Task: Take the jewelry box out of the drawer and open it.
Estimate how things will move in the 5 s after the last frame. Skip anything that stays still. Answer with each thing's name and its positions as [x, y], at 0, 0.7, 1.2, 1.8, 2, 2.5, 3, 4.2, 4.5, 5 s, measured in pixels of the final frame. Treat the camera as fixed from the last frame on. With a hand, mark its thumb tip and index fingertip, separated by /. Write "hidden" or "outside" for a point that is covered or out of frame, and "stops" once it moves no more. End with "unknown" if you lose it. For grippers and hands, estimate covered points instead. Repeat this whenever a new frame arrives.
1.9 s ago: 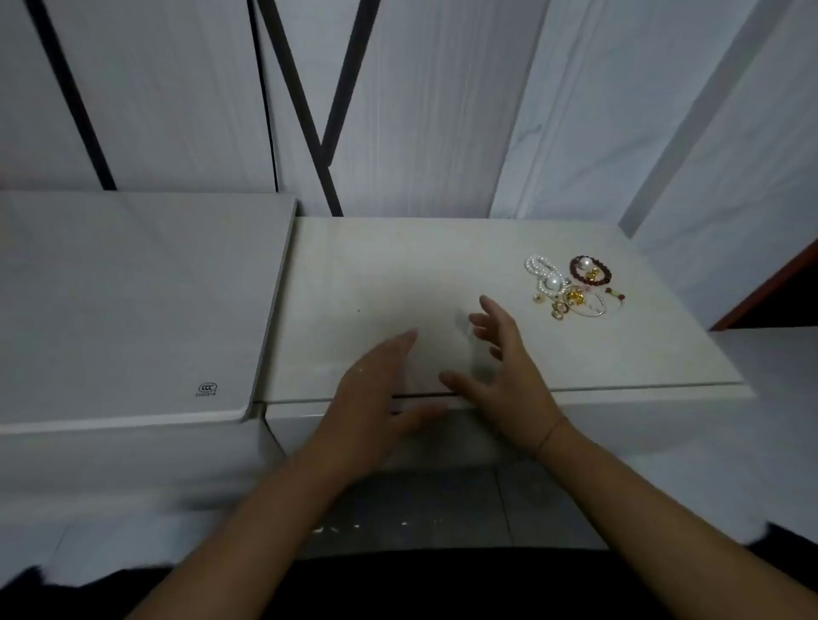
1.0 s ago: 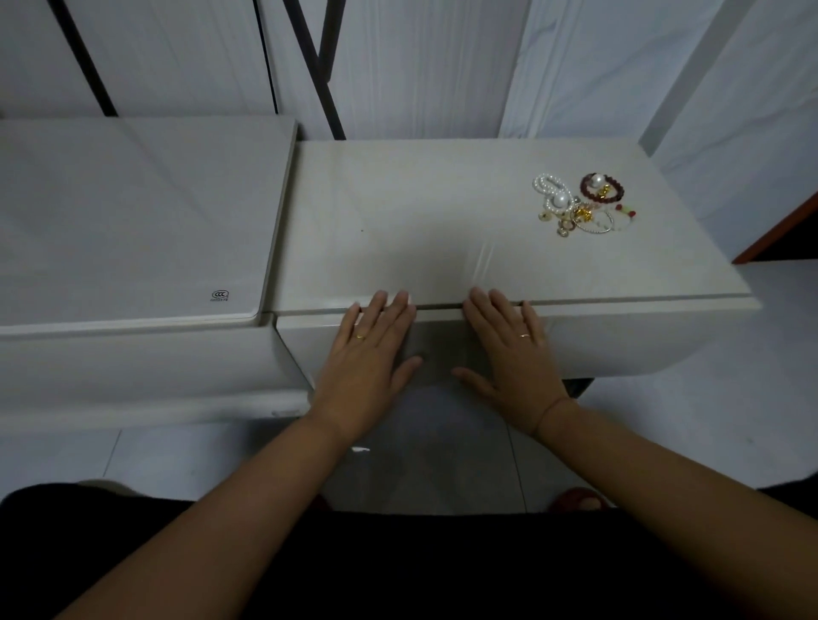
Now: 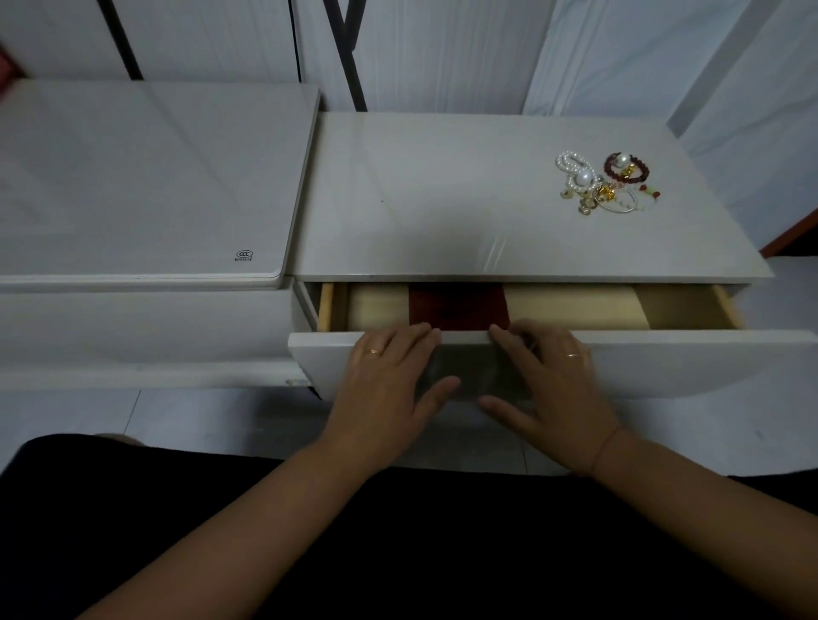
white drawer with wooden interior: [537, 340] [541, 376] [541, 376] [541, 376] [541, 376] [541, 376] [541, 376] [535, 338] [525, 319] [522, 314]
red jewelry box: [458, 308] [465, 359] [467, 369] [506, 298] [501, 258] [469, 194] stops
left hand: [454, 371]/[438, 325] [459, 345]/[440, 339] [477, 335]/[450, 330] [477, 269]/[475, 251] [480, 231]/[471, 207] [471, 174]/[443, 166] [476, 261]/[444, 208] [458, 337]/[419, 250] [443, 295]/[408, 230] [433, 291]/[405, 236]
right hand: [480, 390]/[493, 329] [480, 361]/[497, 342] [492, 369]/[485, 375] [553, 284]/[525, 277] [546, 252]/[527, 233] [478, 182]/[498, 178] [513, 291]/[564, 218] [489, 337]/[545, 245] [485, 295]/[530, 238] [486, 285]/[533, 236]

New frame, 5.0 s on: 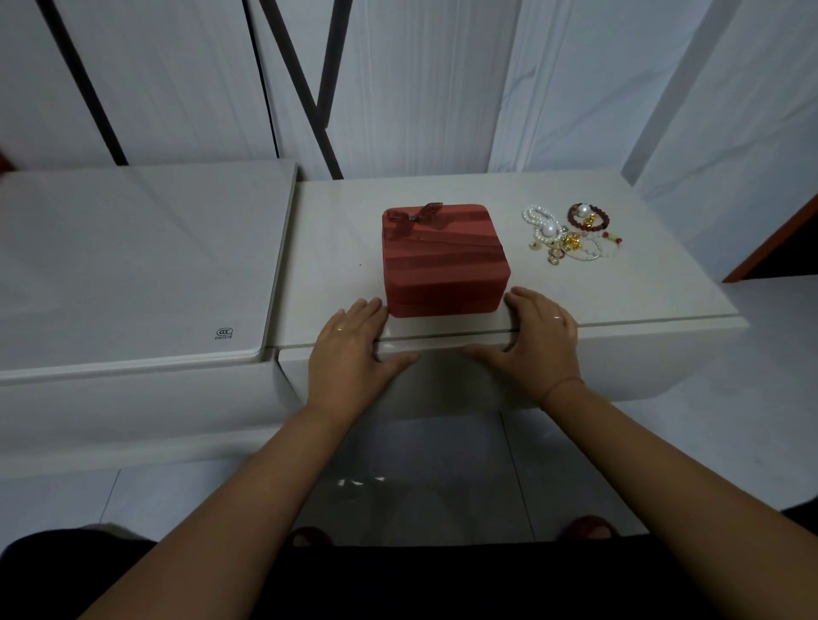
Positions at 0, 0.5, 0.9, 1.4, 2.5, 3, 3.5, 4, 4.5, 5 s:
left hand: [414, 352]/[384, 299] [382, 250]/[362, 228] [375, 217]/[380, 208] [378, 215]/[393, 206] [371, 237]/[380, 231] [368, 280]/[377, 278] [406, 321]/[411, 312] [390, 283]/[391, 283] [444, 250]/[438, 224] [444, 255]/[436, 224]
right hand: [465, 342]/[506, 290] [455, 283]/[484, 216] [444, 278]/[454, 231] [445, 279]/[453, 232] [447, 281]/[452, 232] [445, 285]/[454, 232] [447, 283]/[459, 232] [456, 311]/[498, 291] [434, 312]/[447, 314] [469, 309]/[476, 313]

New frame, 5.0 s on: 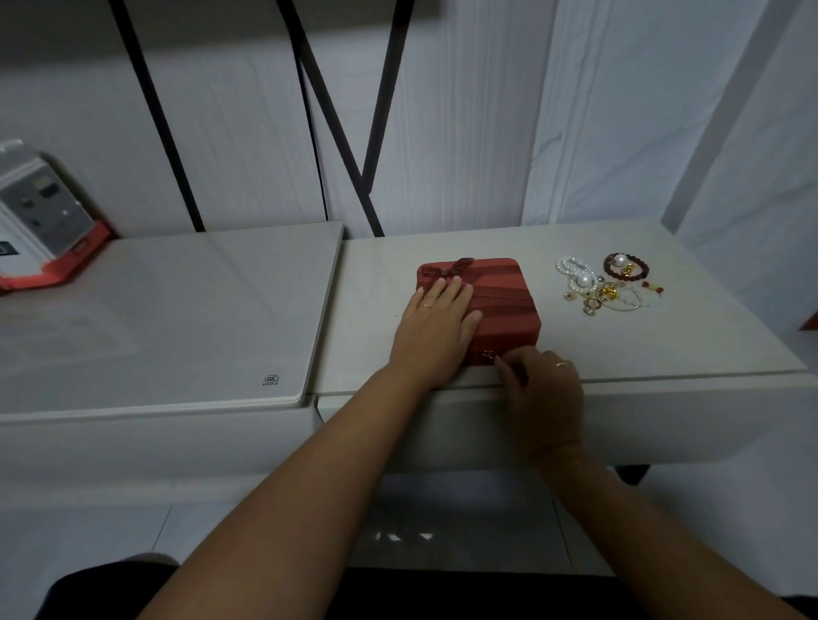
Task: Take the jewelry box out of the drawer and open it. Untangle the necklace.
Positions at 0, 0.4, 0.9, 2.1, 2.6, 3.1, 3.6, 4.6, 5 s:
red jewelry box: [479, 311] [478, 310] [480, 310] [476, 311] [477, 309] [479, 309] [482, 294] [430, 284] [431, 282]
left hand: [475, 308]/[467, 278] [473, 308]/[468, 277] [480, 311]/[470, 283] [485, 307]/[472, 284] [479, 340]/[442, 298] [464, 341]/[429, 273] [451, 316]/[452, 276] [377, 297]/[386, 274] [378, 299]/[387, 282]
right hand: [501, 360]/[508, 364] [548, 344]/[555, 343] [535, 295]/[542, 293] [528, 267]/[526, 268] [508, 333]/[510, 289] [516, 321]/[516, 275] [522, 208]/[520, 222] [465, 231]/[469, 254] [476, 256]/[469, 282]

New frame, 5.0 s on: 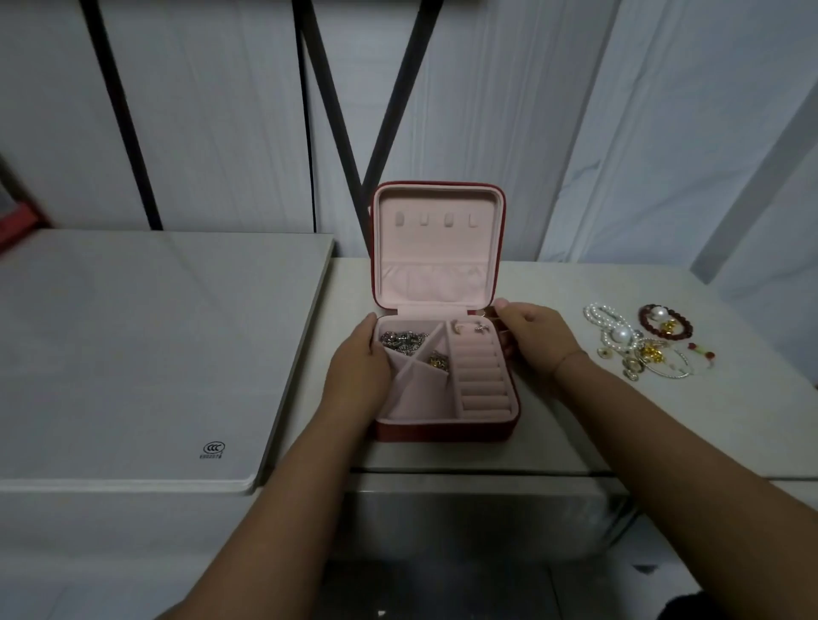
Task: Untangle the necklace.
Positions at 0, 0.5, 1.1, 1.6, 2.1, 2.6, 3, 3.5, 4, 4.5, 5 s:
red jewelry box: [441, 322] [440, 323] [413, 322] stops
tangled necklace: [437, 363] [437, 363] [437, 363] [398, 363] [409, 348] [439, 333] [513, 314] [577, 342] [551, 379] [595, 392] [608, 379]
left hand: [372, 338]/[385, 317] [382, 325]/[409, 291] [355, 325]/[383, 287] [360, 328]/[378, 289] [356, 336]/[365, 295] [359, 339]/[371, 305] [368, 330]/[375, 308] [418, 327]/[417, 311] [512, 374]/[494, 325] [553, 379]/[543, 348] [566, 374]/[564, 340]
right hand: [499, 296]/[488, 326] [497, 343]/[481, 313] [462, 337]/[459, 314] [393, 362]/[408, 346] [403, 351]/[416, 354] [463, 297]/[461, 299] [579, 235]/[577, 235] [587, 269]/[584, 272] [557, 364]/[550, 364] [618, 375]/[600, 366] [653, 323]/[646, 313]

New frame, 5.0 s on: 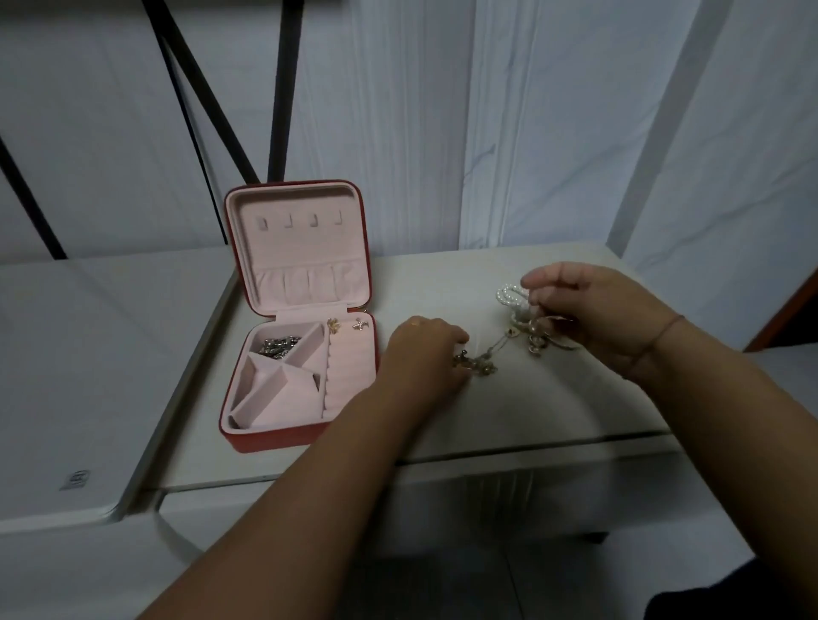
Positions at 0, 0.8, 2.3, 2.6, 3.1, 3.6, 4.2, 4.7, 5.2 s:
tangled necklace: [486, 357] [471, 357] [506, 327] [510, 355] [548, 305] [580, 296] [595, 309] [540, 343] [515, 330]
left hand: [468, 357]/[468, 324] [467, 296]/[474, 303] [461, 365]/[464, 349] [464, 353]/[466, 353] [534, 364]/[538, 368] [571, 359]/[577, 357] [588, 358]/[590, 347] [540, 317]/[540, 291] [475, 298]/[487, 303]
right hand: [533, 297]/[521, 287] [529, 345]/[505, 341] [556, 246]/[555, 279] [533, 286]/[528, 311] [558, 239]/[544, 263] [585, 231]/[567, 249] [604, 232]/[588, 252] [542, 261]/[517, 281] [526, 327]/[525, 331]

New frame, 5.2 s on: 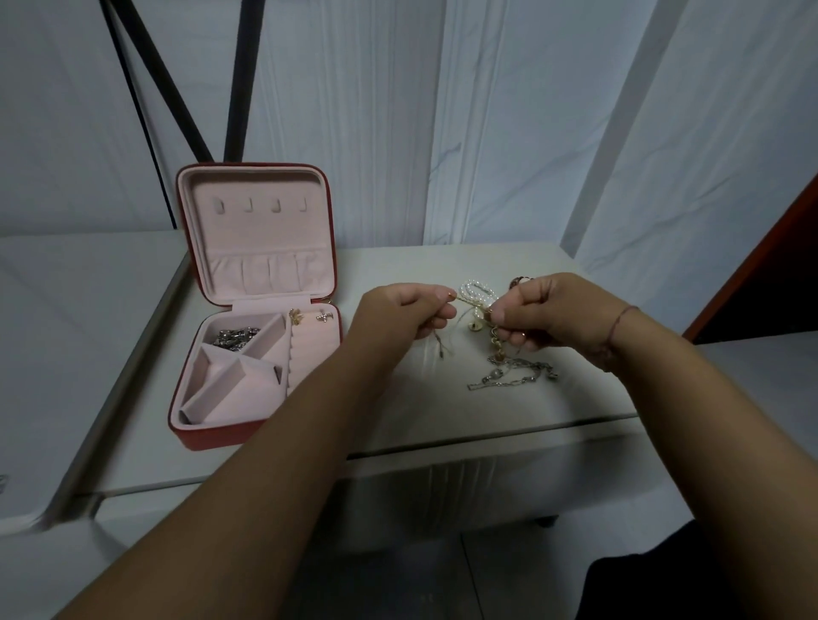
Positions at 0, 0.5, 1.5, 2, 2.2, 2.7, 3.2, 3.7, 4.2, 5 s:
tangled necklace: [481, 322] [480, 312] [445, 300] [443, 301] [452, 305] [461, 314] [463, 316] [447, 326] [456, 311] [460, 305]
left hand: [442, 291]/[454, 296] [425, 278]/[436, 301] [409, 239]/[432, 234] [418, 238]/[449, 233] [423, 238]/[453, 236] [440, 281]/[450, 269] [465, 318]/[467, 293] [446, 297]/[447, 274] [434, 284]/[444, 276] [428, 266]/[435, 263]
right hand: [491, 319]/[490, 323] [498, 273]/[505, 298] [467, 314]/[466, 314] [448, 297]/[442, 305] [445, 298]/[442, 304] [467, 268]/[477, 297] [470, 260]/[483, 287] [458, 300]/[452, 319] [464, 290]/[464, 296] [476, 261]/[487, 277]

